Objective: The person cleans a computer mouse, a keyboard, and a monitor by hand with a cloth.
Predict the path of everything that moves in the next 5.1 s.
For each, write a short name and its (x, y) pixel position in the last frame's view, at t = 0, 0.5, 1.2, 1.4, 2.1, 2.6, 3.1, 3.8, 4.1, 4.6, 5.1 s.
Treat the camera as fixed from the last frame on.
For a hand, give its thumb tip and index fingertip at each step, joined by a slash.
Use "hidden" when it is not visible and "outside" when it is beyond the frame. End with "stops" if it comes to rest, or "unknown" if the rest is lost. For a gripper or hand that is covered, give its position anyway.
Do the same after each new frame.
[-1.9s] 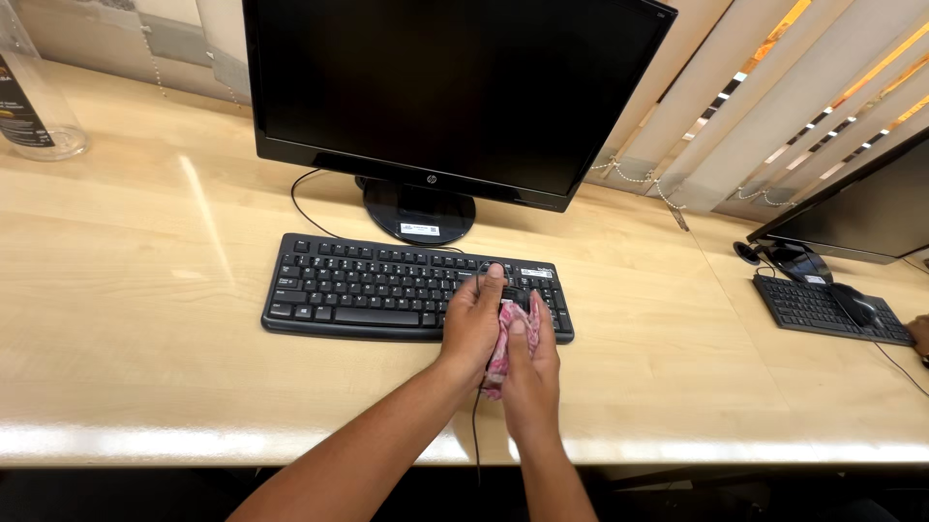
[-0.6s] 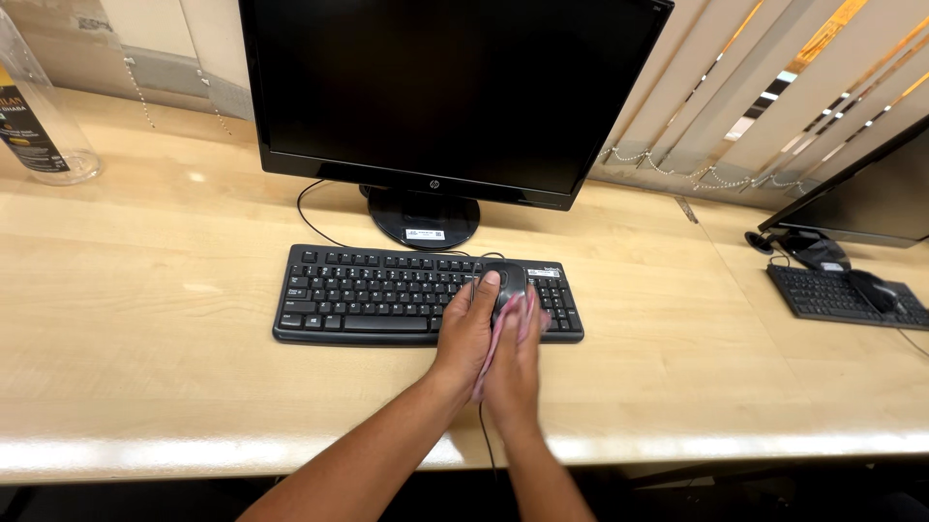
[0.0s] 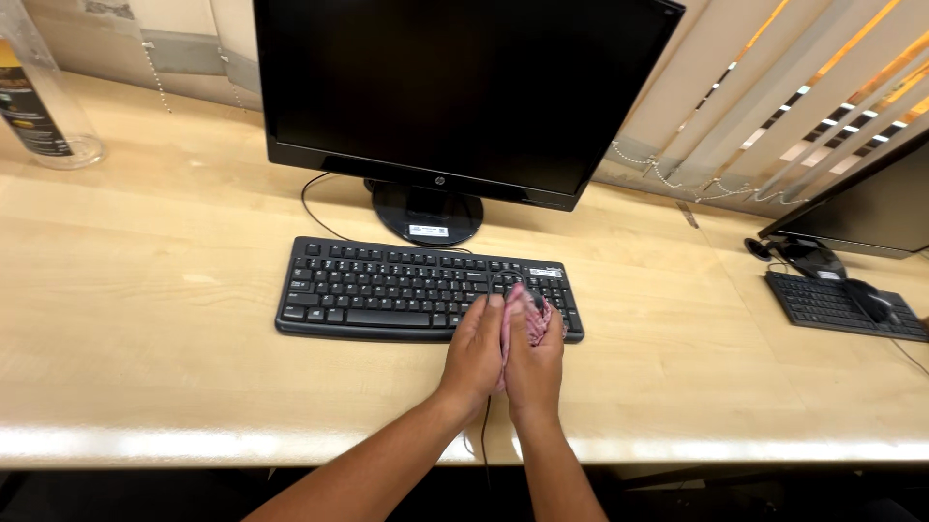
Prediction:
black wired computer mouse: (508, 312) (505, 321) (505, 328) (515, 339) (499, 318) (492, 330) (486, 341) (486, 341) (493, 359) (480, 350) (487, 365)
pink patterned cloth: (521, 320) (522, 328) (530, 329) (538, 331) (513, 354) (479, 363) (509, 330) (492, 359) (524, 352) (481, 395) (491, 380)
left hand: (494, 299)/(519, 309) (488, 305)/(513, 307) (517, 323)/(536, 315) (530, 334)/(538, 319) (513, 311)/(522, 313) (477, 286)/(492, 295) (482, 308)/(519, 317) (475, 310)/(497, 310) (496, 314)/(505, 316) (456, 309)/(515, 319) (470, 308)/(511, 338)
right hand: (521, 308)/(533, 298) (545, 305)/(512, 313) (531, 302)/(513, 310) (554, 304)/(532, 320) (525, 317)/(515, 302) (499, 308)/(495, 281) (524, 300)/(545, 286) (502, 326)/(506, 296) (541, 332)/(553, 318) (485, 339)/(482, 315) (489, 352)/(477, 332)

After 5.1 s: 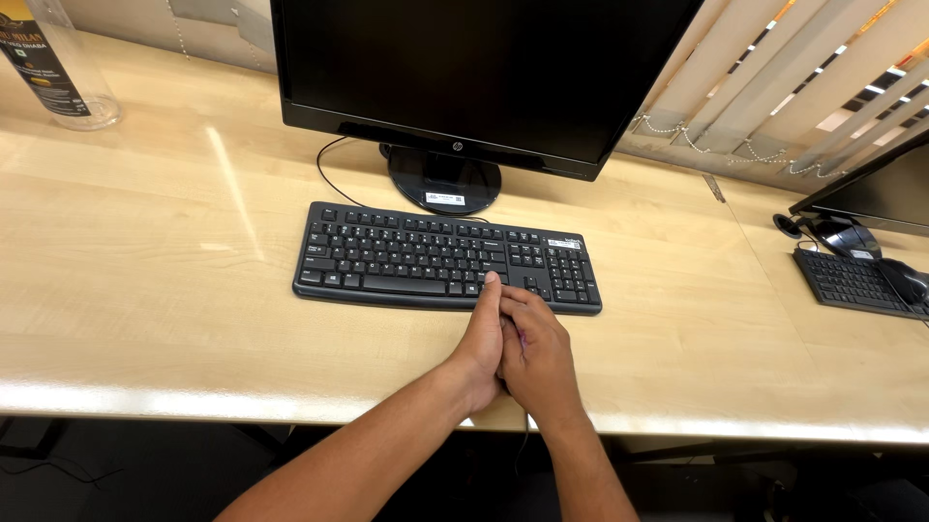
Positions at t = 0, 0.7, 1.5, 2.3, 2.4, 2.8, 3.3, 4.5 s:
black wired computer mouse: (505, 334) (519, 342) (537, 354) (509, 338) (508, 337) (495, 339) (489, 336) (354, 204)
pink patterned cloth: (510, 346) (524, 325) (559, 319) (470, 374) (555, 332) (586, 312) (530, 331) (608, 373)
left hand: (489, 275)/(529, 307) (504, 290)/(544, 303) (572, 343)/(551, 332) (540, 345)/(530, 347) (549, 346)/(563, 331) (535, 348)/(531, 347) (535, 331)/(537, 330) (346, 137)/(387, 163)
right hand: (507, 319)/(495, 299) (526, 336)/(547, 259) (562, 307)/(534, 321) (566, 323)/(537, 283) (590, 323)/(578, 282) (646, 314)/(657, 290) (536, 339)/(524, 288) (653, 351)/(633, 347)

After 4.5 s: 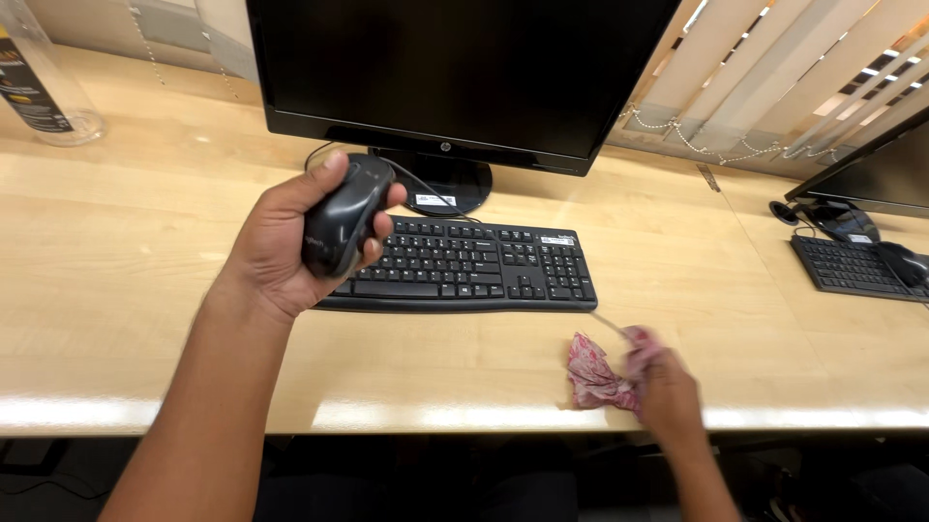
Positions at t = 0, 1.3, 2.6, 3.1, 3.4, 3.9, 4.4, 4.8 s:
black wired computer mouse: (345, 215) (552, 375) (570, 313) (572, 300) (563, 301) stops
pink patterned cloth: (607, 373) (558, 365) (578, 313) (562, 343) (554, 343) (550, 342) (550, 350) (551, 352)
left hand: (335, 147)/(377, 172) (540, 309)/(570, 321) (577, 265)/(601, 269) (569, 263)/(598, 274) (556, 264)/(581, 264) stops
right hand: (651, 350)/(632, 347) (588, 347)/(567, 319) (593, 309)/(619, 272) (573, 304)/(588, 267) (572, 305)/(575, 271) (582, 297)/(578, 293) (581, 299)/(577, 275) (577, 300)/(569, 278)

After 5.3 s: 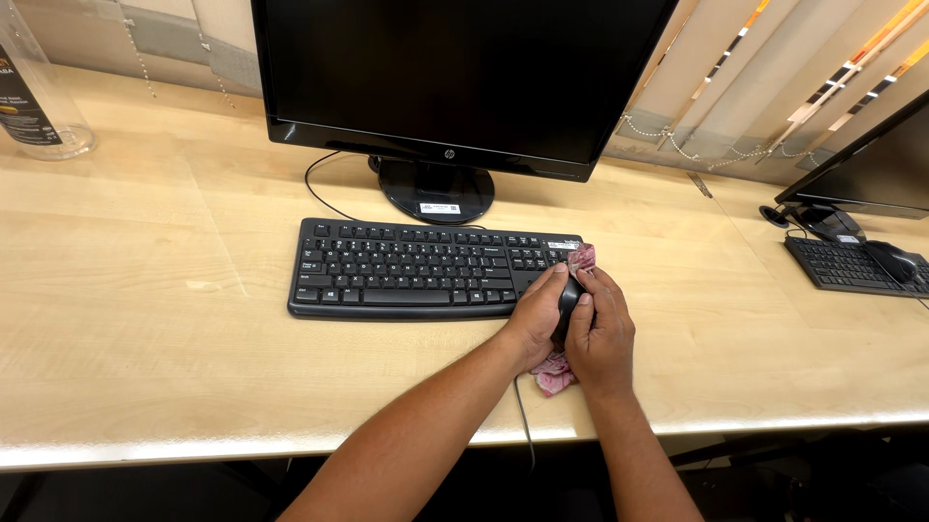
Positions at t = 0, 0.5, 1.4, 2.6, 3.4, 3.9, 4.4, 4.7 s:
pink patterned cloth: (560, 348) (561, 347) (562, 353) (560, 355) (560, 353) (559, 351) (557, 365) (556, 366)
left hand: (559, 265)/(584, 267) (560, 264)/(585, 267) (575, 265)/(589, 267) (568, 261)/(589, 268) (567, 262)/(589, 272) (571, 263)/(595, 276) stops
right hand: (587, 295)/(580, 273) (587, 294)/(585, 271) (581, 292)/(590, 275) (578, 293)/(577, 284) (580, 301)/(577, 275) (580, 304)/(598, 259) (581, 302)/(582, 274) (581, 303)/(586, 275)

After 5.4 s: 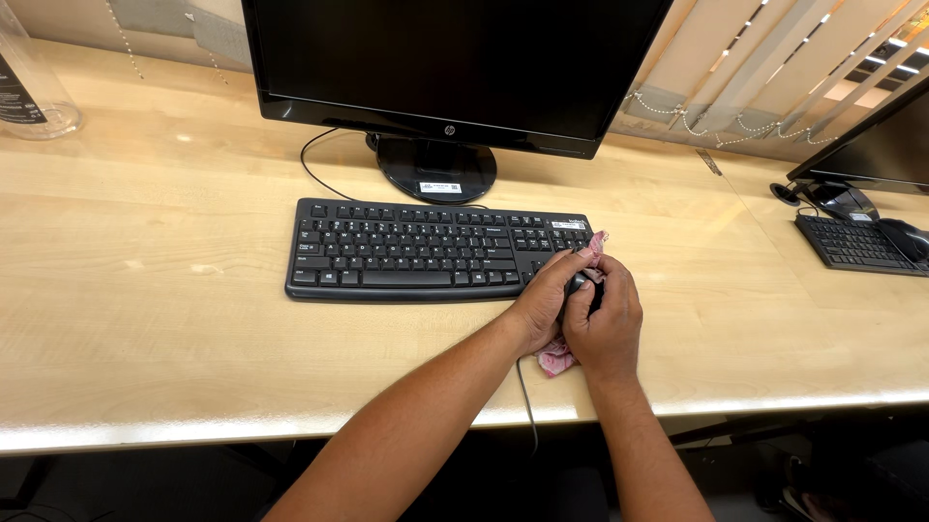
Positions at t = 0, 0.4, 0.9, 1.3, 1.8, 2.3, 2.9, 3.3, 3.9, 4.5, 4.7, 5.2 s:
left hand: (587, 251)/(597, 263) (584, 252)/(598, 259) (578, 253)/(594, 251) (579, 254)/(583, 247) (583, 256)/(586, 250) (584, 255)/(598, 258) stops

